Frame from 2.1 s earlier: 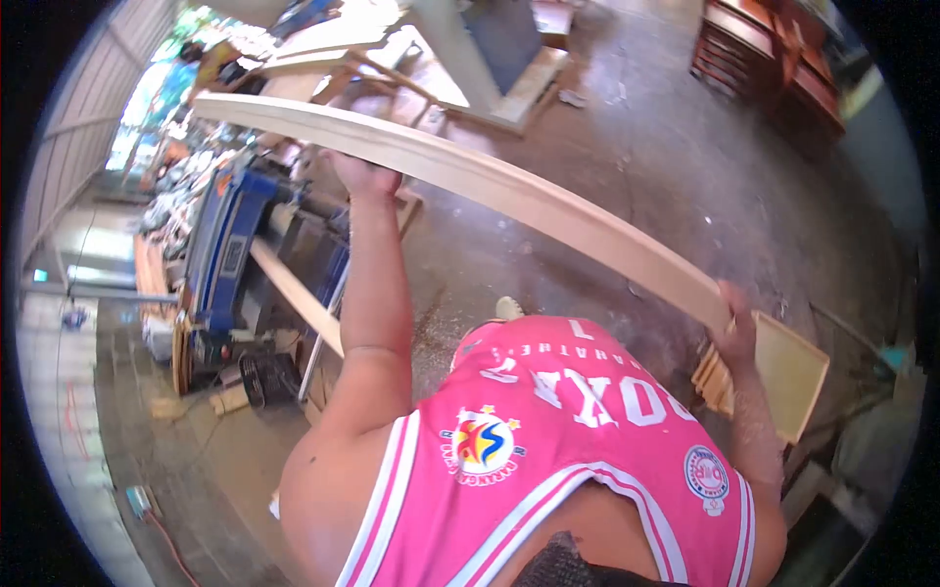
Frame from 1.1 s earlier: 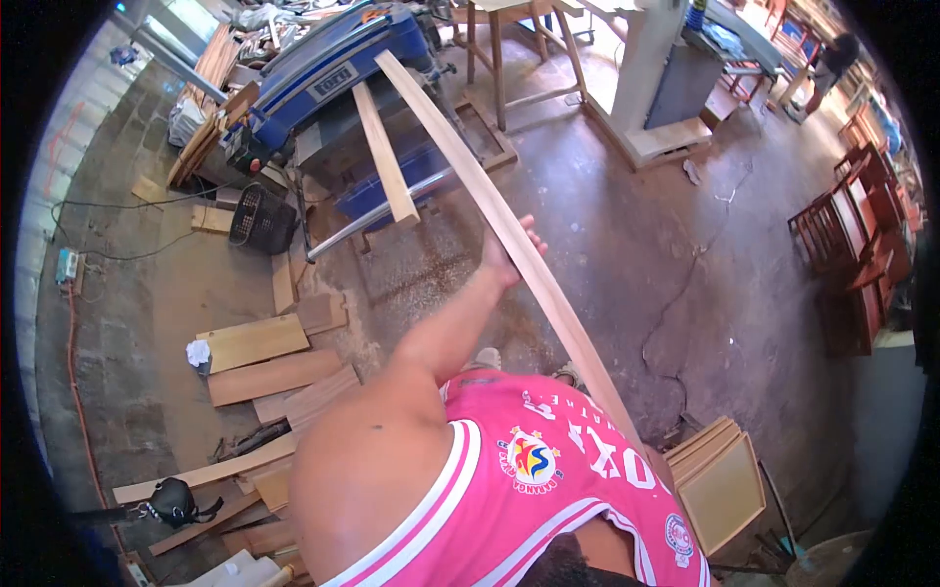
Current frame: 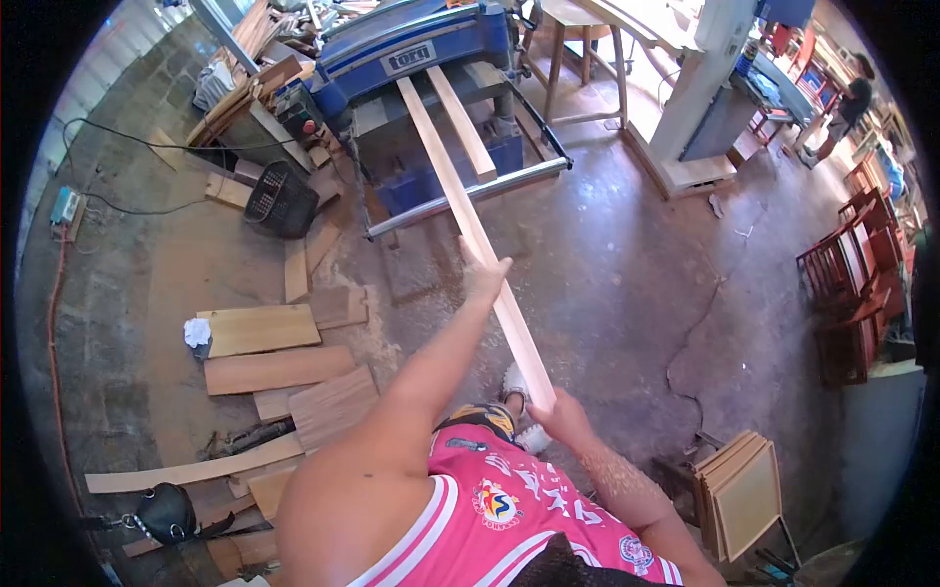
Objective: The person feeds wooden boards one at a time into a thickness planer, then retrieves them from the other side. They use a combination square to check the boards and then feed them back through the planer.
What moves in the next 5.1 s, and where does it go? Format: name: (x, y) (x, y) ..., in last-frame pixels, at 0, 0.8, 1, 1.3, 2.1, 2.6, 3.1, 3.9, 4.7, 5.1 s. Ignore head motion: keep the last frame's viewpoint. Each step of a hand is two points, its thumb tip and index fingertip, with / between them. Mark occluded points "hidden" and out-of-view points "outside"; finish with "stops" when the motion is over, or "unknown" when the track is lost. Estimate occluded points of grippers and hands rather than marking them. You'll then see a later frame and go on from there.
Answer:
long pale wooden board: (477, 242) (462, 210) (461, 209) (452, 207) (409, 206) (429, 132) stops
long pale wooden board: hidden hidden hidden hidden outside (640, 4) (682, 9) (803, 149) (732, 168) (648, 202)
left hand: (505, 260)/(452, 239) (484, 227)/(443, 205) (481, 220)/(440, 200) (475, 211)/(436, 191) (462, 183)/(432, 168) (511, 73)/(487, 69) (661, 60)/(655, 65) (771, 170)/(762, 173) (659, 143)/(694, 161) (586, 178)/(611, 179)
right hand: (529, 411)/(548, 398) (508, 364)/(526, 356) (510, 359)/(521, 352) (525, 336)/(521, 322) (671, 129)/(668, 138) (672, 47)/(672, 58) (740, 132)/(732, 136) (748, 461)/(745, 450) (706, 473)/(725, 464) (680, 529)/(711, 519)

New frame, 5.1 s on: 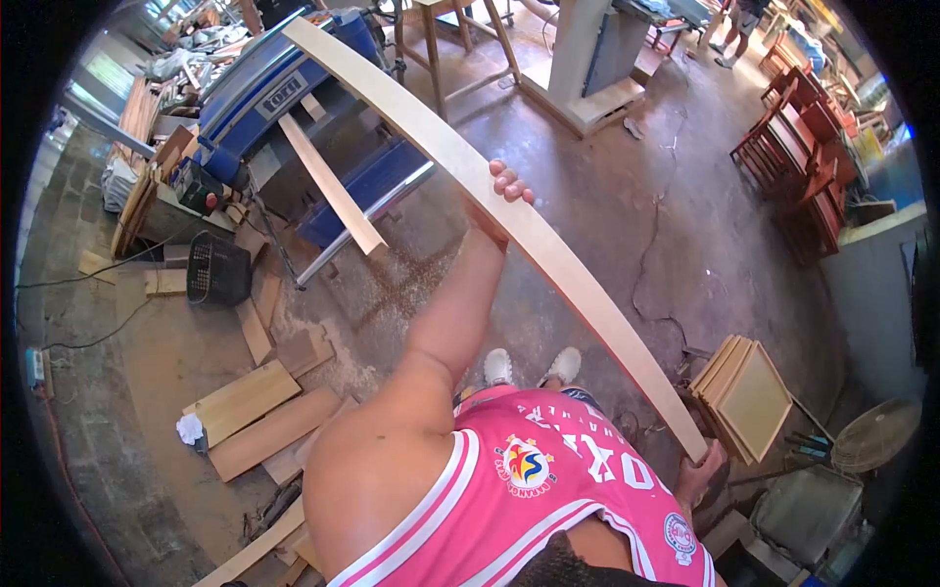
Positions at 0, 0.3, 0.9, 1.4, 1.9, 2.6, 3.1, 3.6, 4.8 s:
long pale wooden board: (507, 210) (494, 234) (455, 262) (443, 254) (435, 232) (421, 230) (408, 211) (396, 201) (349, 165)
left hand: (468, 170)/(492, 164) (456, 184)/(493, 187) (433, 220)/(438, 225) (429, 224)/(442, 227) (400, 225)/(439, 207) (446, 245)/(395, 230) (428, 224)/(385, 212) (419, 210)/(378, 201) (381, 194)/(348, 189)
right hand: (689, 458)/(716, 440) (652, 469)/(679, 449) (625, 459)/(626, 451) (613, 448)/(620, 432) (605, 443)/(613, 406) (522, 372)/(528, 335) (513, 357)/(513, 309) (534, 213)/(531, 211) outside/(555, 3)

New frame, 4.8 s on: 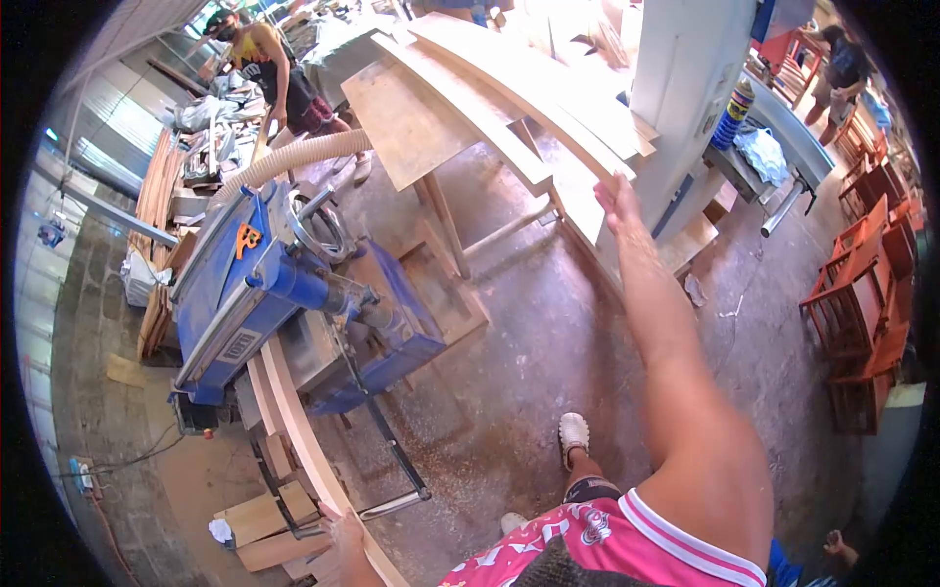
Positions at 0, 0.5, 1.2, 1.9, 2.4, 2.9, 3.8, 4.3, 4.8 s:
long pale wooden board: (532, 95) (679, 401) outside outside outside outside outside (396, 565) (396, 559)
left hand: (349, 513)/(318, 505) (496, 430)/(474, 387) (648, 581)/(648, 566) outside outside outside outside (398, 540)/(417, 526) (422, 560)/(386, 545)
right hand: (616, 171)/(609, 178) (753, 498)/(743, 483) outside outside outside outside outside outside outside

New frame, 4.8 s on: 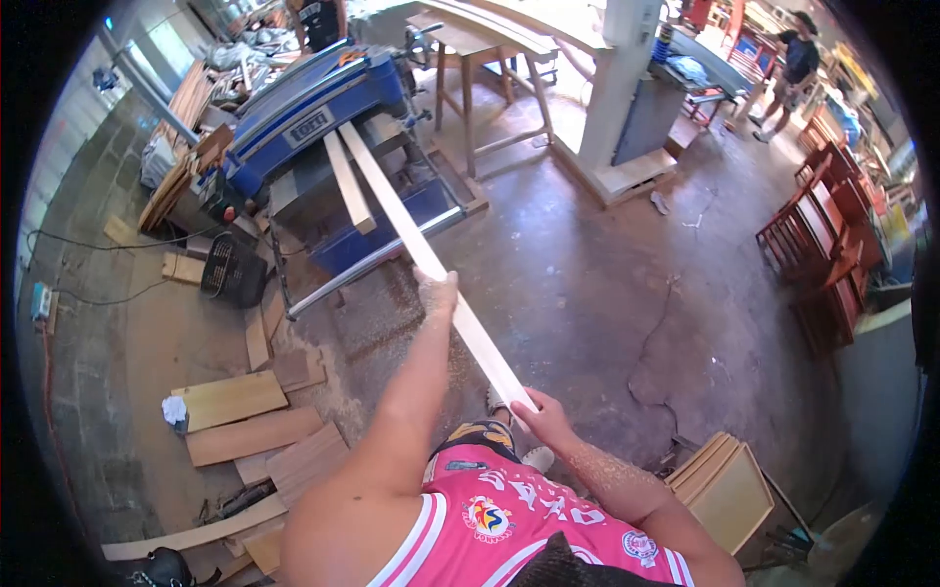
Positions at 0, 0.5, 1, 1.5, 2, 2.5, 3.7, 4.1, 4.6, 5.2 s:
long pale wooden board: (429, 264) (423, 246) (401, 232) (375, 205) (363, 196) stops
long pale wooden board: hidden hidden (540, 18) (540, 18) (559, 28) (627, 77) (570, 187) (431, 237) (336, 286) (343, 326)
left hand: (454, 274)/(413, 268) (456, 246)/(420, 230) (439, 241)/(410, 218) (419, 236)/(390, 215) (410, 206)/(385, 215) (603, 73)/(613, 88) (605, 121)/(606, 136) (354, 198)/(379, 192) (275, 247)/(310, 229) (297, 266)/(299, 260)
right hand: (515, 405)/(521, 391) (504, 380)/(502, 356) (502, 352)/(491, 352) (591, 59)/(591, 74) (604, 59)/(598, 67) (745, 238)/(730, 242) (690, 456)/(668, 458) (678, 464)/(662, 463) (652, 529)/(645, 503) (594, 553)/(602, 537)

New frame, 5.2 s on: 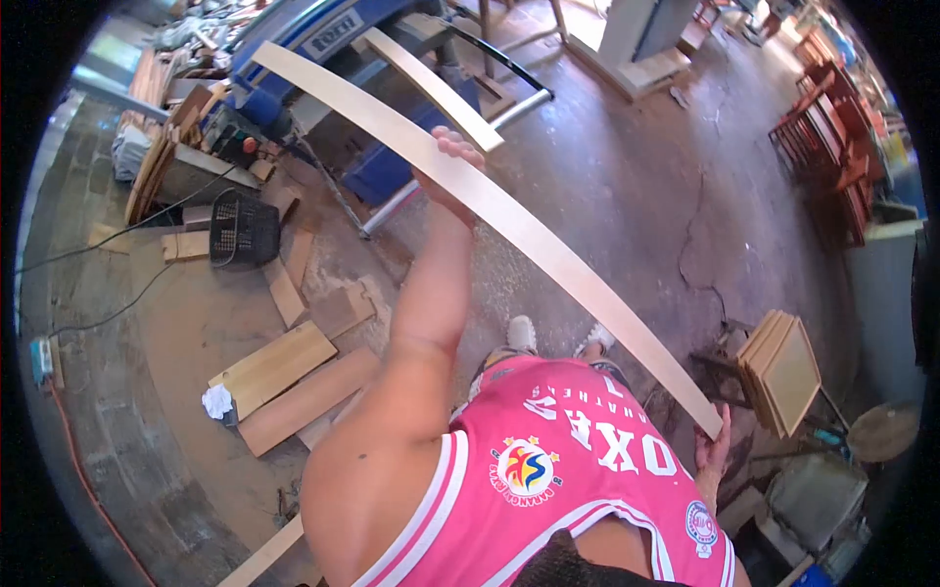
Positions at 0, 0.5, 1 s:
long pale wooden board: (499, 210) (500, 224) (459, 188)
left hand: (424, 145)/(432, 136) (428, 181)/(473, 179) (490, 198)/(474, 200)
right hand: (727, 419)/(725, 404) (707, 430)/(699, 421) (601, 377)/(608, 361)

